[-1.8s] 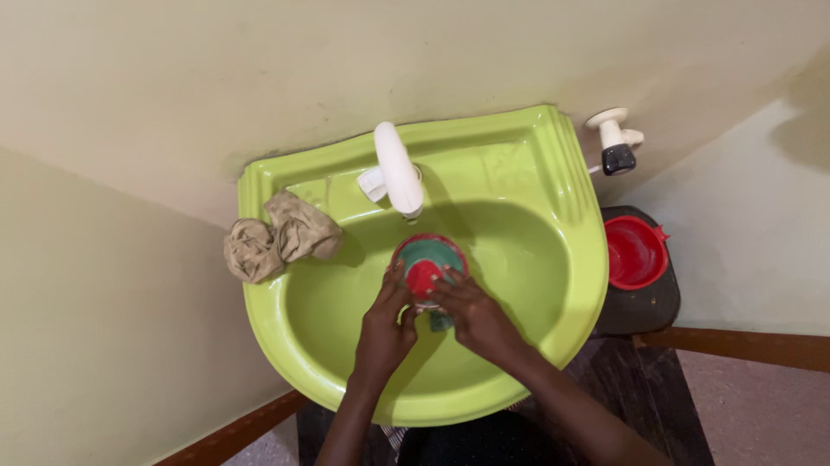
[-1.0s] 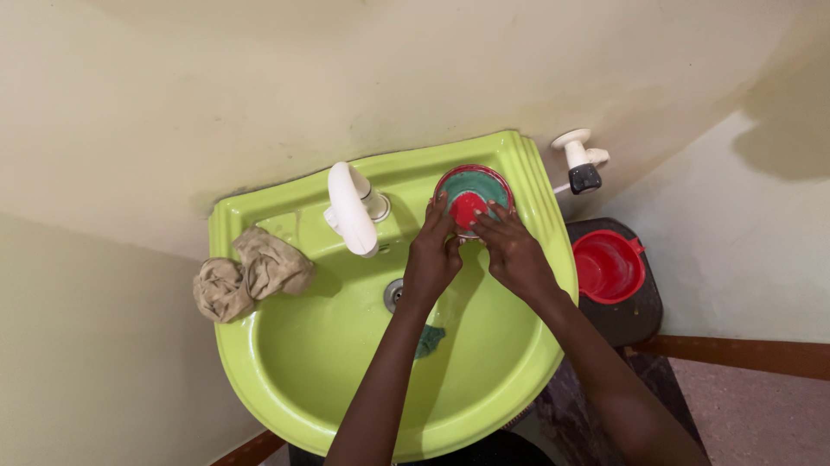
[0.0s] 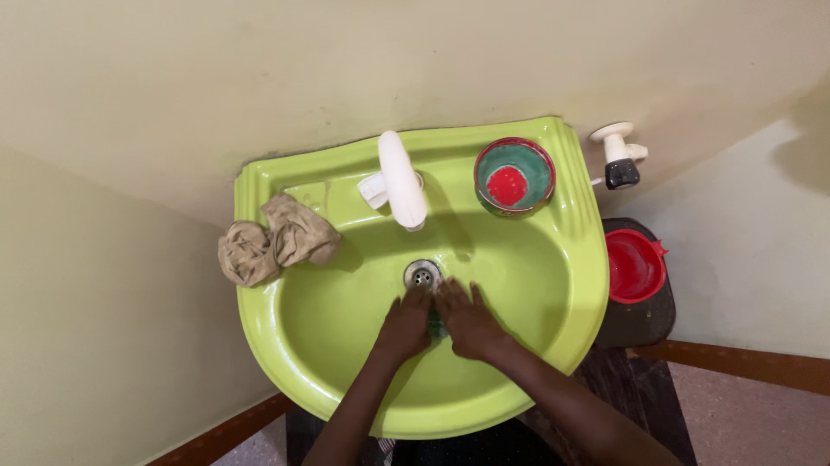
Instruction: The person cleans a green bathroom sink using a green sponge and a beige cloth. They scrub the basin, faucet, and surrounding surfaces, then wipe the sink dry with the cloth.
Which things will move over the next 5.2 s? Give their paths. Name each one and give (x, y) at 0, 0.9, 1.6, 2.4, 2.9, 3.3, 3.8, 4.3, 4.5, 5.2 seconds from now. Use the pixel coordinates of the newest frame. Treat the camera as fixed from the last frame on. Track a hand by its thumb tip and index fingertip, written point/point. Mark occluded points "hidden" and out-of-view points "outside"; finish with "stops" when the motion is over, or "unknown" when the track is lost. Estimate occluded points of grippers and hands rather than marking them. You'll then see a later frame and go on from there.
green scrub sponge: (437, 326) (402, 261) (472, 304) (436, 284) (425, 280) hidden hidden hidden (306, 284) (480, 218)
left hand: (424, 331)/(430, 294) (403, 295)/(400, 265) (484, 349)/(473, 332) (434, 328)/(428, 297) (427, 315)/(421, 284) (386, 330)/(380, 327) (347, 347)/(338, 341) (354, 342)/(352, 335) (311, 315)/(309, 290) (471, 271)/(466, 221)
right hand: (462, 335)/(438, 290) (402, 314)/(399, 270) (489, 344)/(486, 315) (441, 327)/(436, 292) (437, 328)/(429, 289) (404, 362)/(385, 345) (351, 358)/(332, 344) (366, 362)/(354, 338) (325, 321)/(317, 291) (466, 229)/(472, 223)

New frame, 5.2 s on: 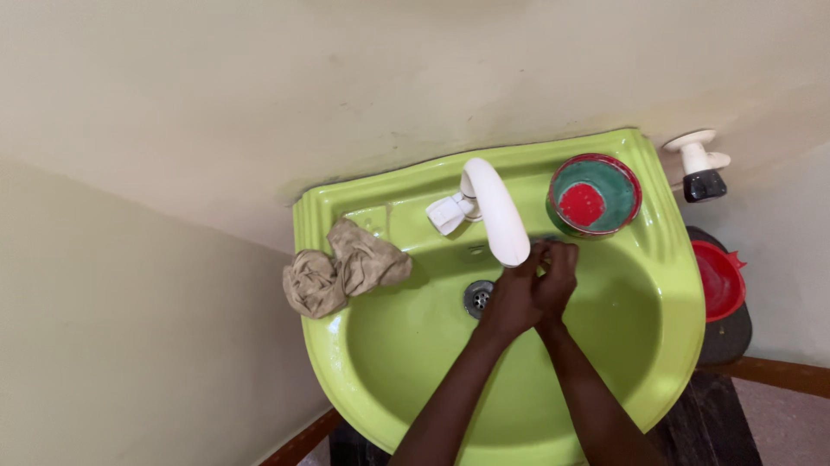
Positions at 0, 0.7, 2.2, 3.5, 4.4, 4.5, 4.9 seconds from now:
green scrub sponge: (550, 243) (433, 229) (404, 239) (404, 239) (404, 239) (399, 234) (412, 206)
beige cloth: (345, 269) (345, 269) (339, 259) (659, 277) (663, 289) stops
left hand: (541, 301)/(535, 247) (465, 293)/(446, 240) (339, 306)/(327, 260) (615, 346)/(643, 299) (430, 291)/(425, 253) (409, 284)/(404, 246) (415, 255)/(416, 214)
right hand: (531, 253)/(538, 248) (452, 252)/(451, 232) (377, 303)/(332, 263) (699, 327)/(674, 285) (446, 292)/(428, 248) (423, 283)/(408, 243) (418, 262)/(425, 214)

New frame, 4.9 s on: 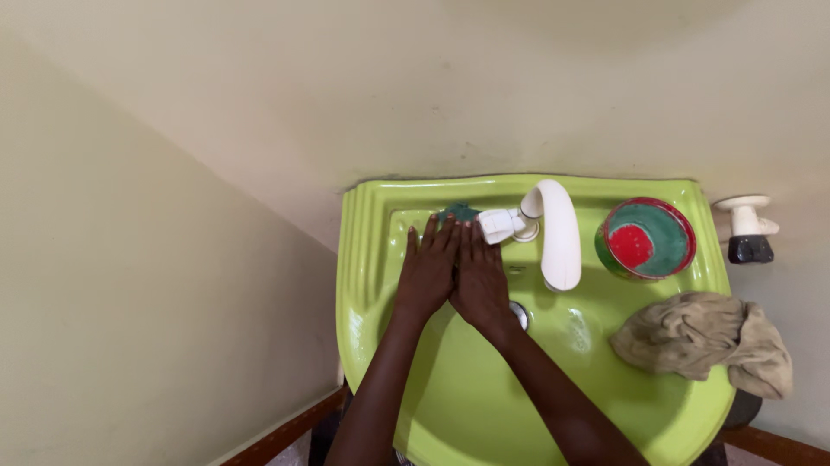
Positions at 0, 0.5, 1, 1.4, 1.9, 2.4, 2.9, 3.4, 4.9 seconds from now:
green scrub sponge: (456, 215) (404, 209) (378, 284) (366, 250) (363, 206) (349, 305) (409, 422) (523, 462) (440, 241)
left hand: (450, 263)/(457, 224) (394, 260)/(397, 217) (385, 353)/(377, 292) (365, 287)/(353, 248) (351, 261)/(346, 219) (351, 384)/(334, 323) outside/(401, 428) outside (425, 279)/(428, 259)
right hand: (450, 271)/(466, 224) (392, 282)/(400, 216) (387, 355)/(382, 290) (357, 305)/(361, 248) (352, 278)/(351, 221) (370, 354)/(343, 318) (441, 451)/(398, 433) outside (452, 268)/(436, 250)

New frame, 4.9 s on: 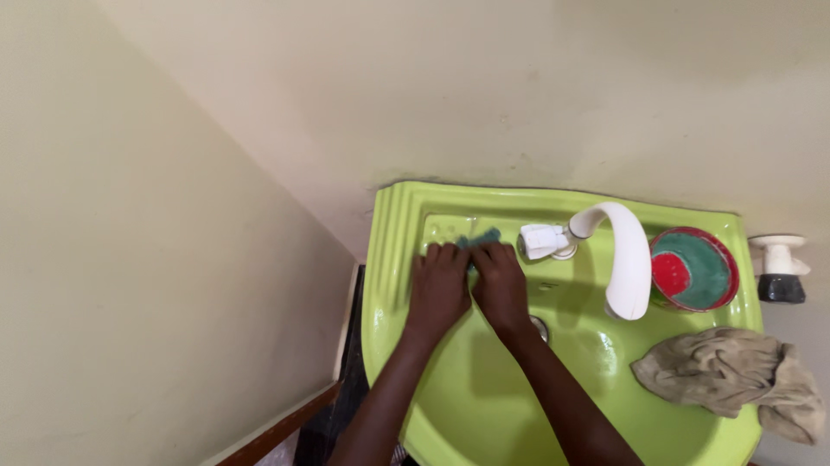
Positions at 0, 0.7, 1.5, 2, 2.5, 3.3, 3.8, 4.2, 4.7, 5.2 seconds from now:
green scrub sponge: (479, 241) (536, 236) (565, 280) (540, 293) (541, 307) (690, 259) (677, 268) stops
beige cloth: (730, 377) (730, 377) (730, 377) (730, 377) (730, 377) (730, 377) (730, 377) (730, 377) (746, 358) (778, 376)
left hand: (459, 278)/(465, 258) (514, 261)/(511, 243) (527, 258)/(497, 235) (523, 267)/(499, 231) (530, 318)/(537, 293) (670, 287)/(696, 260) (655, 294)/(651, 269) (691, 339)/(690, 296) (707, 373)/(713, 327) (681, 346)/(686, 303)
right hand: (486, 270)/(473, 249) (526, 268)/(519, 238) (583, 288)/(590, 269) (559, 298)/(557, 286) (550, 317)/(542, 295) (709, 286)/(707, 263) (661, 300)/(655, 273) (695, 319)/(703, 276) (711, 386)/(729, 344) (680, 326)/(694, 279)

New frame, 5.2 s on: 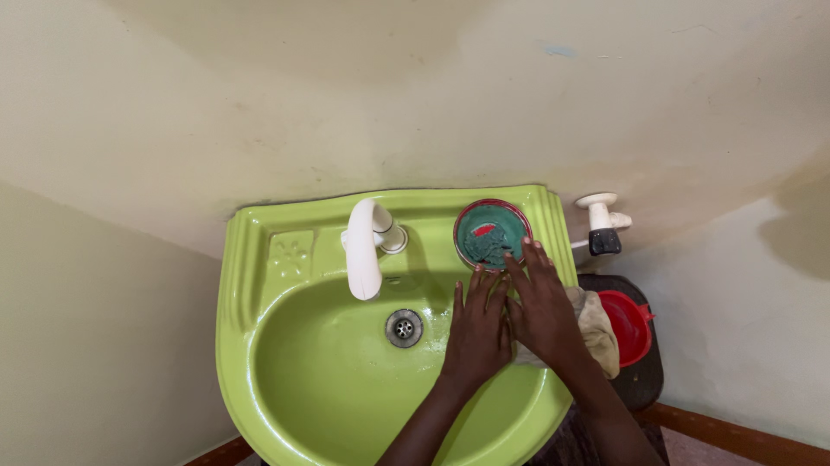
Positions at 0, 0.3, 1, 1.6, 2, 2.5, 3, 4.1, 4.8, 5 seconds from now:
red-rimmed round soap tub: (493, 236) (493, 236) (493, 236) (493, 236) (493, 236) (493, 236) (494, 239) (617, 314) (649, 430) (610, 425)
beige cloth: (581, 330) (581, 330) (554, 317) (555, 299) (549, 311) (554, 325) (545, 333) stops
left hand: (505, 320)/(503, 279) (479, 287)/(468, 253) (549, 363)/(549, 324) (554, 347)/(557, 305) (554, 369)/(556, 326) (510, 338)/(517, 309) (474, 282)/(482, 259) (569, 347)/(583, 339) (600, 441)/(613, 438) (570, 439)/(580, 435)
right hand: (508, 301)/(507, 255) (498, 289)/(499, 249) (558, 347)/(578, 307) (563, 314)/(575, 280) (561, 332)/(562, 297) (534, 326)/(543, 295) (485, 290)/(487, 258) (593, 354)/(599, 337) outside/(615, 443) (574, 465)/(575, 440)

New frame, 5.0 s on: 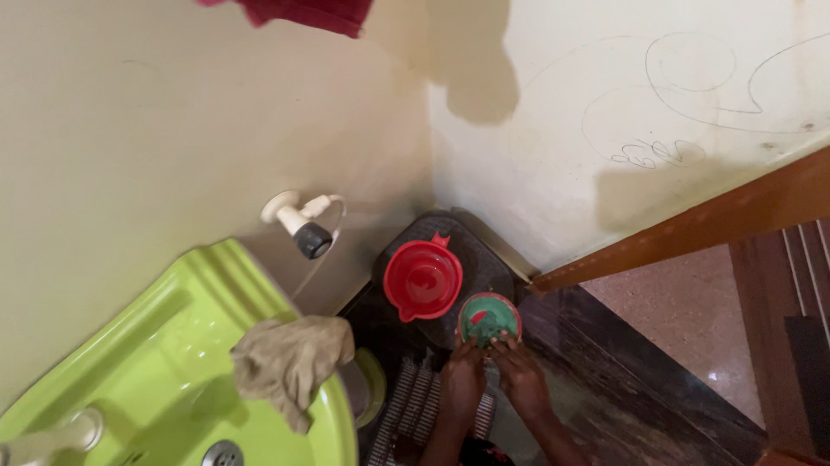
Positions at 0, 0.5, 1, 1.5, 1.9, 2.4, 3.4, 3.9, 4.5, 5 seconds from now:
red-rimmed round soap tub: (489, 322) (482, 319) (480, 313) (462, 310) stops
beige cloth: (292, 362) (292, 362) (292, 362) (292, 362) (287, 344) (279, 287) (241, 270) (313, 336) outside outside
left hand: (477, 358)/(484, 346) (472, 355)/(478, 345) (474, 370)/(478, 341) (487, 353)/(473, 311) (347, 354)/(323, 319) (307, 331)/(277, 295) (276, 304)/(252, 275) (334, 366)/(330, 337) outside outside
right hand: (509, 368)/(493, 348) (485, 355)/(483, 340) (486, 352)/(482, 327) (485, 337)/(482, 298) (365, 336)/(343, 296) (308, 316)/(277, 276) (274, 286)/(241, 261) (359, 350)/(341, 315) (410, 464)/(378, 449) outside/(364, 449)

